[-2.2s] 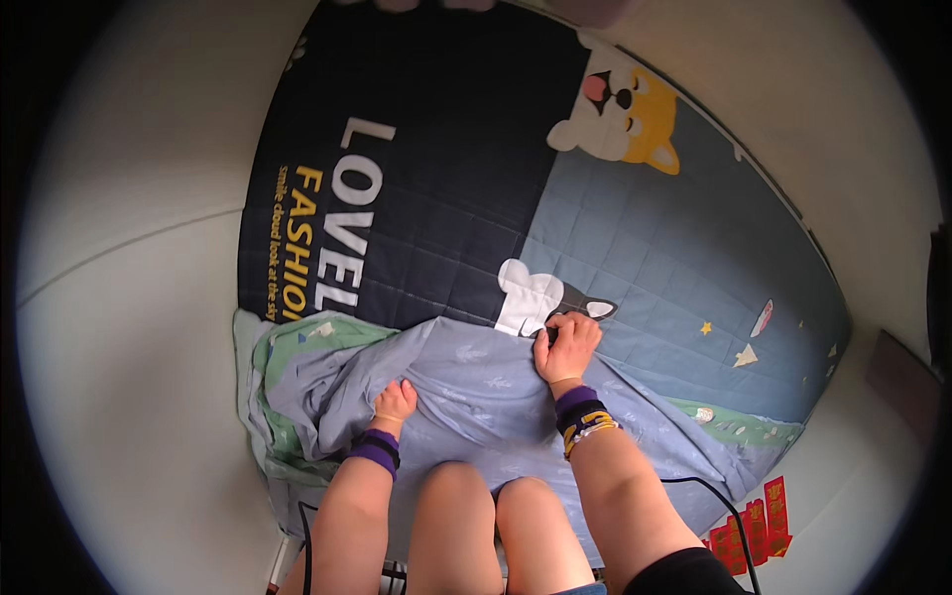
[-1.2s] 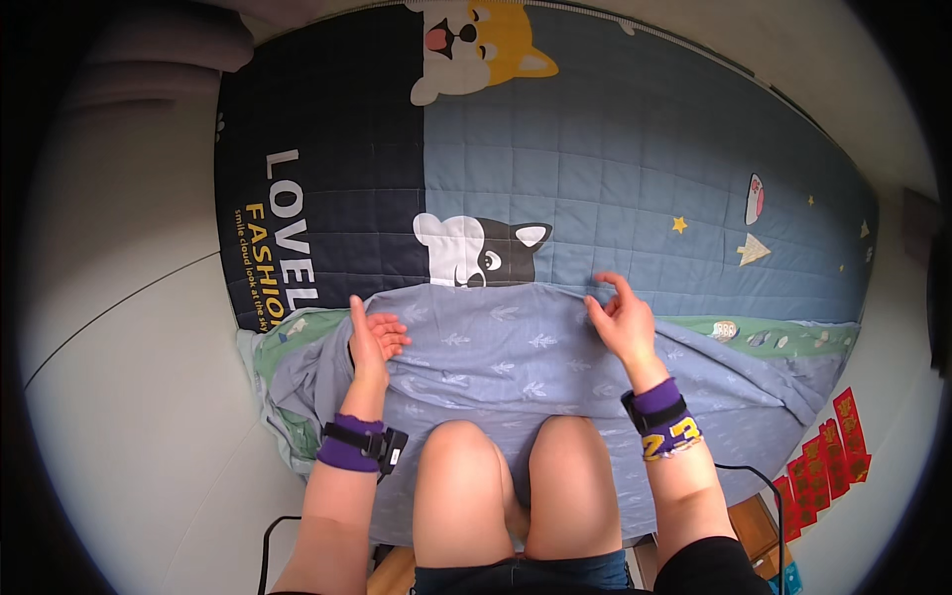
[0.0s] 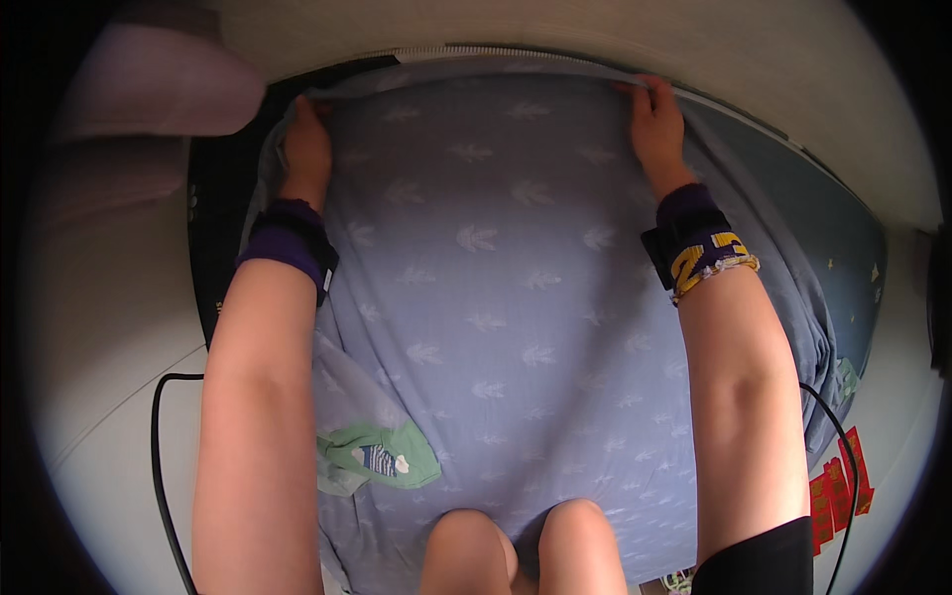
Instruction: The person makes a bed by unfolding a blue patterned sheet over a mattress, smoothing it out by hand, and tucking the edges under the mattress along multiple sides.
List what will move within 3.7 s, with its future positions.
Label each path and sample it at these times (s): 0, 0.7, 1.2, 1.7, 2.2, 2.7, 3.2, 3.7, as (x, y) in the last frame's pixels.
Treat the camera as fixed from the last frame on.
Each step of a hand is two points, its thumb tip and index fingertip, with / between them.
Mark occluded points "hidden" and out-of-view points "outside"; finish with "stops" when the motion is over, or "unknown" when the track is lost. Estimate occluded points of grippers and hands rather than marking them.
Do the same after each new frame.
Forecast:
blue patterned bed sheet with green border: (506, 327) (538, 293) (590, 326) (674, 348) (734, 379) (738, 385) (752, 377) (771, 409)
left hand: (304, 100)/(327, 107) (395, 132)/(369, 96) (509, 207)/(501, 150) (486, 194)/(479, 142) (682, 297)/(682, 256) (679, 297)/(681, 257) (732, 304)/(738, 282) (799, 308)/(802, 304)
right hand: (633, 79)/(633, 74) (589, 94)/(620, 84) (680, 204)/(694, 178) (701, 340)/(719, 312) (699, 343)/(711, 314) (774, 364)/(777, 359) (758, 365)/(758, 363) (741, 365)/(741, 360)

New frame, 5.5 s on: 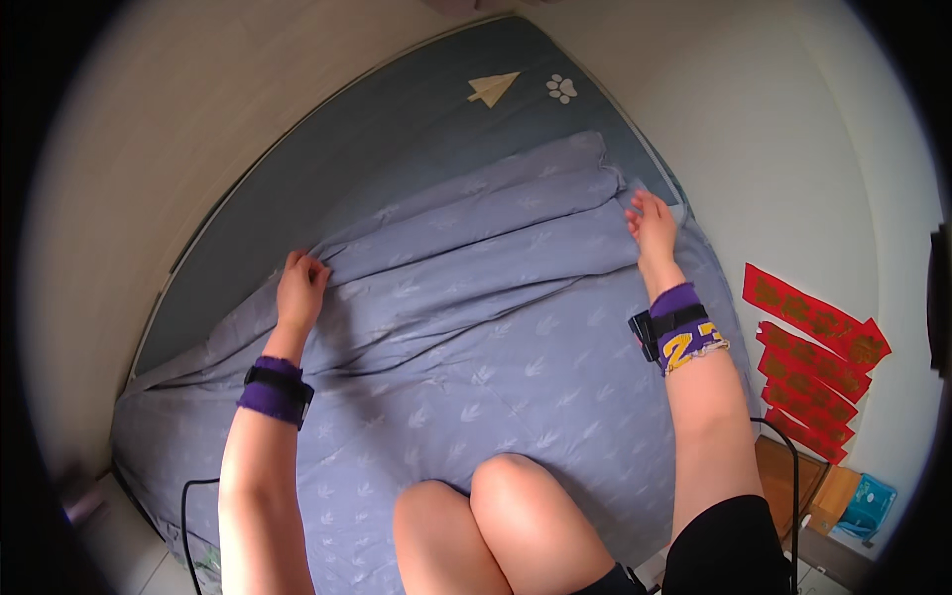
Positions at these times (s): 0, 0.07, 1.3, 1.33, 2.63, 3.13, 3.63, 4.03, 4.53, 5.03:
blue patterned bed sheet with green border: (461, 379) (465, 373) (444, 340) (440, 337) (423, 335) (483, 308) (485, 295) (474, 237) (443, 219) (446, 207)
left hand: (325, 263)/(319, 266) (325, 269)/(319, 271) (376, 239)/(371, 237) (376, 239)/(371, 237) (381, 258)/(376, 250) (371, 251)/(370, 247) (378, 257)/(373, 258) (338, 175)/(335, 174) (333, 116)/(330, 118) (348, 115)/(346, 113)
right hand: (641, 181)/(628, 184) (652, 196)/(643, 196) (543, 128)/(550, 130) (540, 133)/(550, 133) (528, 163)/(543, 162) (541, 134)/(552, 116) (532, 106)/(541, 106) (555, 41)/(557, 46) (525, 8)/outside (509, 21)/outside

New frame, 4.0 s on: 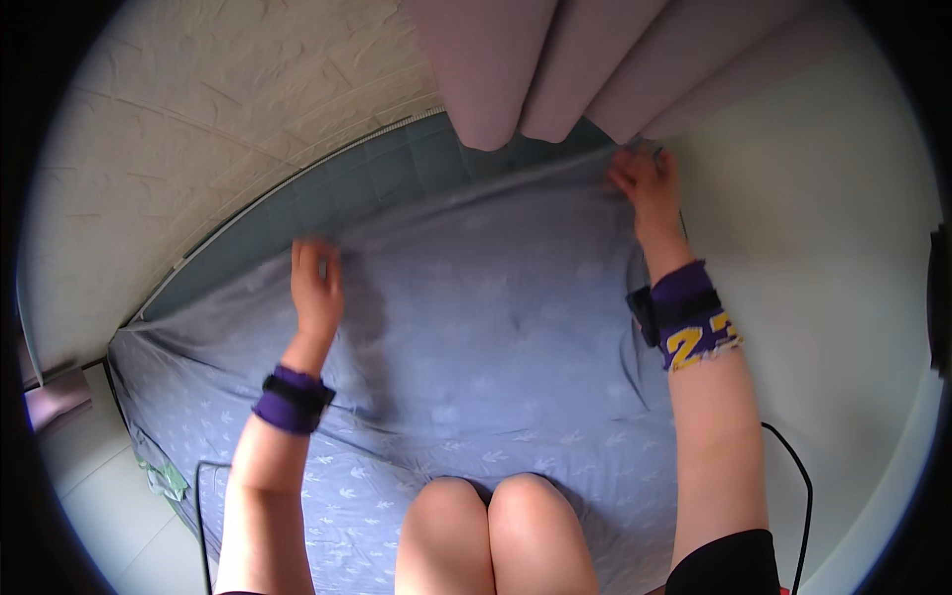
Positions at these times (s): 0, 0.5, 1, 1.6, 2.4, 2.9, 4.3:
blue patterned bed sheet with green border: (439, 379) (426, 336) (433, 328) (490, 356) (485, 343) (475, 333) (503, 350)
left hand: (330, 252)/(328, 251) (352, 161)/(347, 163) (368, 165)/(365, 163) (448, 231)/(447, 228) (471, 245)/(469, 244) stops
right hand: (640, 143)/(643, 143) (623, 77)/(650, 68) (597, 88)/(625, 64) (591, 207)/(595, 184) (641, 133)/(646, 119) (545, 129)/(564, 97) (597, 241)/(629, 204)

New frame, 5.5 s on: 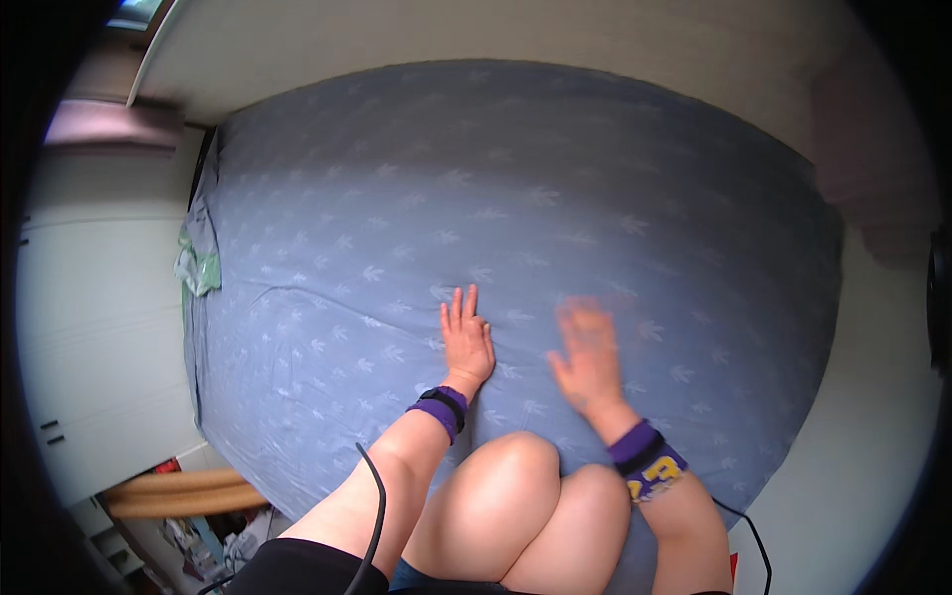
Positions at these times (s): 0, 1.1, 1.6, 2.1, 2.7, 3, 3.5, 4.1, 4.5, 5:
blue patterned bed sheet with green border: (498, 283) (370, 306) (323, 289) (300, 255) (300, 255) (300, 255) (300, 255) (300, 255) (300, 255) (277, 307)
left hand: (486, 325)/(484, 321) (365, 333)/(368, 312) (287, 257)/(292, 247) (270, 227)/(267, 225) (270, 228)/(266, 230) (272, 222)/(266, 224) (244, 301)/(239, 304) (245, 305)/(241, 305) (255, 307)/(239, 294) (255, 310)/(243, 297)
right hand: (568, 357)/(579, 314) (415, 244)/(396, 218) (420, 246)/(411, 220) (427, 250)/(414, 218) (280, 335)/(280, 329) (277, 327)/(276, 319) (277, 312)/(270, 309) (278, 311)/(271, 309) (279, 312)/(272, 310) (269, 275)/(263, 262)

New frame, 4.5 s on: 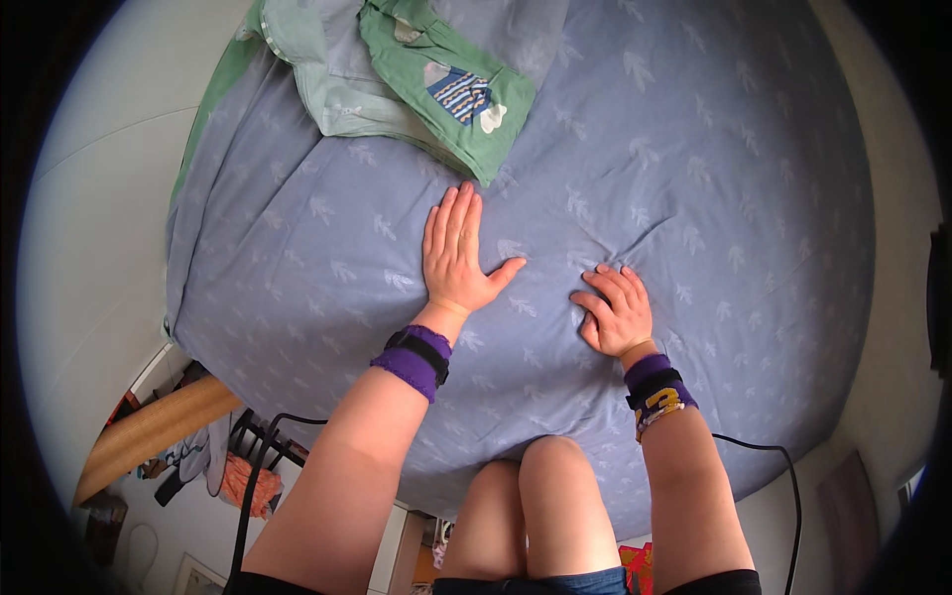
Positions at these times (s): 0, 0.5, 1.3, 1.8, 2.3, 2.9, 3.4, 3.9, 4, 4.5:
blue patterned bed sheet with green border: (521, 283) (533, 238) (577, 181) (606, 139) (576, 134) (554, 149) (559, 132) (549, 110) (547, 103) (560, 99)
left hand: (521, 256)/(475, 194) (514, 258)/(476, 202) (507, 274)/(476, 226) (498, 144)/(511, 105) (467, 30)/(458, 17) (427, 89)/(441, 97) (418, 90)/(442, 90) (354, 106)/(404, 68) (314, 115)/(379, 65) (420, 98)/(458, 69)
right hand: (594, 311)/(579, 298) (617, 242)/(608, 196) (707, 39)/(727, 7) (708, 51)/(724, 20) (711, 62)/(726, 32) (717, 62)/(733, 43) (718, 61)/(734, 31) outside outside outside

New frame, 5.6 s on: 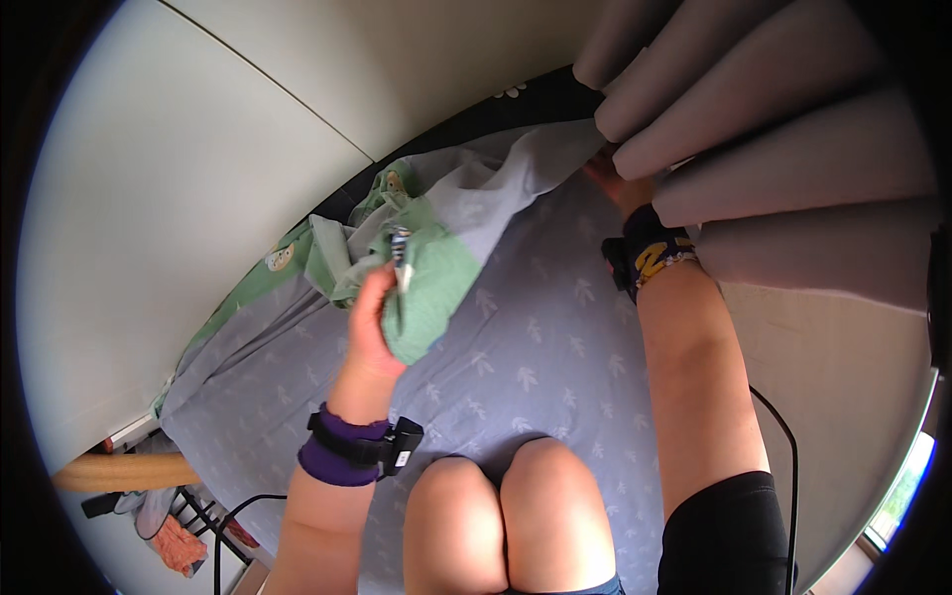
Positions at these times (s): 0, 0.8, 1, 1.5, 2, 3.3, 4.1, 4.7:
blue patterned bed sheet with green border: (483, 335) (449, 360) (431, 371) (442, 345) (457, 350) (472, 385) (498, 433) (509, 372)
left hand: (391, 266)/(426, 251) (389, 305)/(379, 303) (360, 252)/(365, 264) (393, 358)/(421, 360) (378, 343)/(410, 366) (395, 334)/(411, 343) (534, 514)/(545, 511) (565, 432)/(590, 408)
right hand: (638, 133)/(617, 127) (577, 307)/(568, 310) (604, 292)/(600, 290) (633, 273)/(650, 268) (619, 287)/(644, 278) (614, 268)/(642, 258) (734, 350)/(747, 324) (695, 382)/(715, 372)

